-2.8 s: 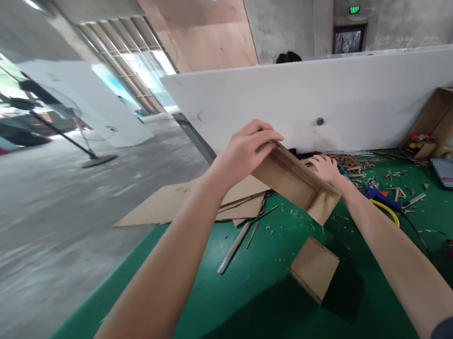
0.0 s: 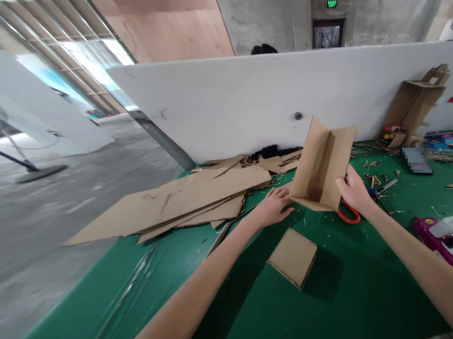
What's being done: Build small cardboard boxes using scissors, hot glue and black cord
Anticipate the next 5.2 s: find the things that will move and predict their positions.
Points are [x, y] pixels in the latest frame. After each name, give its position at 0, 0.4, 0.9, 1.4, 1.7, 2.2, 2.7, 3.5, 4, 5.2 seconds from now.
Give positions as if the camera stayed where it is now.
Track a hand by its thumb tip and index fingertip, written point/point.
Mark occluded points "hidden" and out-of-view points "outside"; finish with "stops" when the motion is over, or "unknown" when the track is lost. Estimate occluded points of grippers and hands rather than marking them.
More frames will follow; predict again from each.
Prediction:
long open cardboard box: [322, 167] [333, 148] [325, 183] [299, 186] [301, 185] [302, 201] [299, 198] [295, 194] [301, 196] [292, 162]
square cardboard piece with hole: [287, 190] [290, 194] [284, 191] [258, 150] [264, 129] [282, 145] [304, 156] [303, 148] [307, 146] [334, 157]
left hand: [292, 208]/[296, 204] [290, 207]/[291, 205] [286, 210]/[285, 186] [248, 161]/[259, 159] [255, 164]/[254, 130] [298, 191]/[285, 120] unknown
right hand: [338, 179]/[336, 170] [338, 170]/[338, 162] [335, 195]/[334, 190] [324, 199]/[321, 192] [324, 200]/[324, 176] [311, 164]/[320, 124] [319, 157]/[319, 140] [322, 152]/[320, 135] [325, 150]/[321, 132] [340, 144]/[334, 119]

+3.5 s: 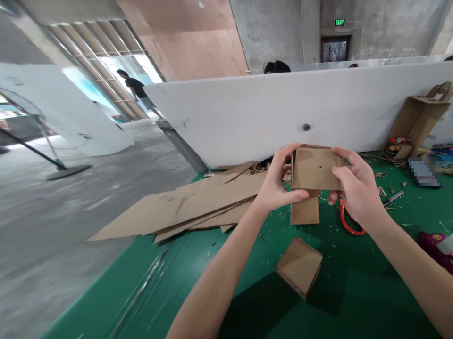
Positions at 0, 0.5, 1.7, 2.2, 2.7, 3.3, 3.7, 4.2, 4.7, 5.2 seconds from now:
long open cardboard box: [304, 204] [310, 206] [303, 174] [303, 173] [304, 176] [306, 178] [303, 176] [299, 174] [302, 165] [307, 181]
square cardboard piece with hole: [318, 169] [320, 168] [340, 176] [332, 173] [330, 176] [333, 176] [331, 177] [323, 177] [343, 187] [335, 178]
left hand: [306, 200]/[302, 145] [308, 210]/[300, 143] [319, 218]/[302, 146] [323, 214]/[305, 146] [327, 217]/[307, 149] [326, 219]/[311, 150] unknown
right hand: [331, 166]/[328, 150] [334, 165]/[330, 148] [347, 160]/[342, 137] [333, 155]/[345, 135] [328, 159]/[341, 137] [330, 158]/[341, 137] [329, 159]/[339, 138] [330, 170]/[339, 133] [337, 170]/[333, 154] [334, 161]/[345, 138]

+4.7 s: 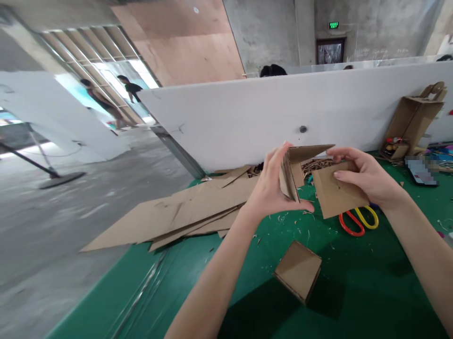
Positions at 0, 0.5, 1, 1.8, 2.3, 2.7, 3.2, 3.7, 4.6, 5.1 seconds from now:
long open cardboard box: [297, 168] [303, 184] [304, 183] [307, 182] [288, 165] [288, 161] [302, 179] [302, 181] [301, 184] [302, 185]
square cardboard piece with hole: [340, 189] [331, 180] [332, 181] [333, 180] [314, 161] [323, 146] [329, 177] [329, 174] stops
left hand: [311, 216]/[288, 145] [322, 224]/[305, 156] [326, 220]/[305, 157] [326, 218]/[323, 170] [319, 199]/[303, 165] [316, 196]/[290, 158] [322, 217]/[301, 166] stops
right hand: [333, 173]/[329, 156] [329, 163]/[340, 140] [328, 164]/[342, 136] [329, 164]/[343, 138] [333, 156]/[334, 149] [340, 149]/[333, 151] [336, 156]/[329, 161] [337, 153]/[328, 158] [336, 153]/[329, 162] [333, 155]/[328, 162]

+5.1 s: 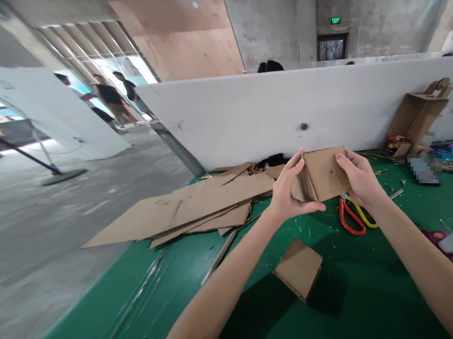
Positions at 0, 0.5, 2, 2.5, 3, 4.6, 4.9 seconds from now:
long open cardboard box: [303, 183] [300, 177] [299, 170] [292, 165] [301, 167] hidden [284, 167]
square cardboard piece with hole: [328, 173] [326, 172] hidden [332, 222] hidden [335, 222] [335, 228]
left hand: [324, 217]/[305, 160] [321, 216]/[300, 159] [288, 177]/[272, 145] [283, 164]/[263, 136] [280, 153]/[275, 130] unknown

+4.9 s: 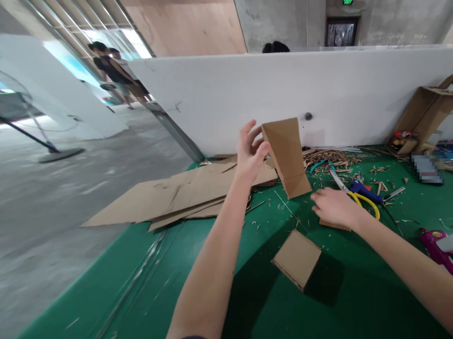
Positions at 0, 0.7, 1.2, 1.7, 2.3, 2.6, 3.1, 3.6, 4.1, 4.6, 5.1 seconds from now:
long open cardboard box: [287, 157] [298, 158] stops
square cardboard piece with hole: [335, 222] [352, 214] stops
small square cardboard box: [297, 259] [297, 259] [306, 263] [309, 241] [312, 228] [309, 230] [314, 229] [314, 231] [312, 232] [312, 228] [305, 216]
thin metal awl: hidden hidden hidden hidden hidden hidden [322, 262] [351, 195] hidden hidden hidden
left hand: [264, 145]/[257, 123] [292, 173]/[272, 147] [299, 263]/[304, 243] [305, 268]/[300, 223] [265, 213]/[268, 209] [255, 205]/[255, 211] [315, 254]/[320, 256] [317, 246]/[295, 199] [321, 244]/[311, 218] [321, 268]/[322, 258] [307, 218]/[305, 223]
right hand: [316, 207]/[315, 205] [336, 194]/[334, 196] [380, 180]/[378, 182] [382, 184]/[378, 184] [323, 233]/[309, 213] [319, 235]/[305, 214] [308, 261]/[306, 270] [342, 201]/[339, 194] [313, 180]/[325, 213] [325, 173]/[330, 208] [319, 180]/[325, 211]

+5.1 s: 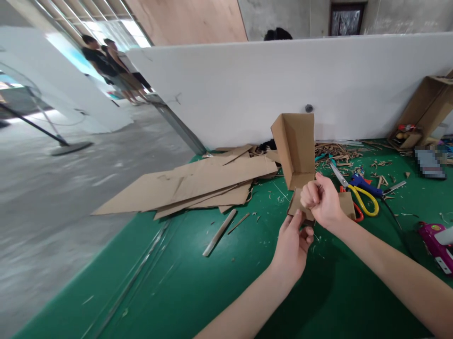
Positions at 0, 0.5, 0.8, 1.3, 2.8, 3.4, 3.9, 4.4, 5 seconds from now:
small square cardboard box: [302, 207] [304, 209] [303, 210] [302, 211] [304, 218] [315, 226] [260, 191] [261, 192] [272, 190]
left hand: [304, 209]/[301, 214] [308, 210]/[306, 211] [309, 208]/[305, 215] [311, 210]/[305, 219] [310, 214]/[307, 219] [316, 218]/[316, 224] [278, 197]/[280, 198] [279, 202]/[285, 211] [293, 207]/[296, 205]
right hand: [315, 170]/[321, 201] [318, 174]/[326, 200] [315, 179]/[323, 204] [311, 182]/[320, 206] [305, 188]/[322, 207] [300, 195]/[324, 208] [298, 191]/[291, 191] [291, 198]/[294, 206] [293, 199]/[290, 202]

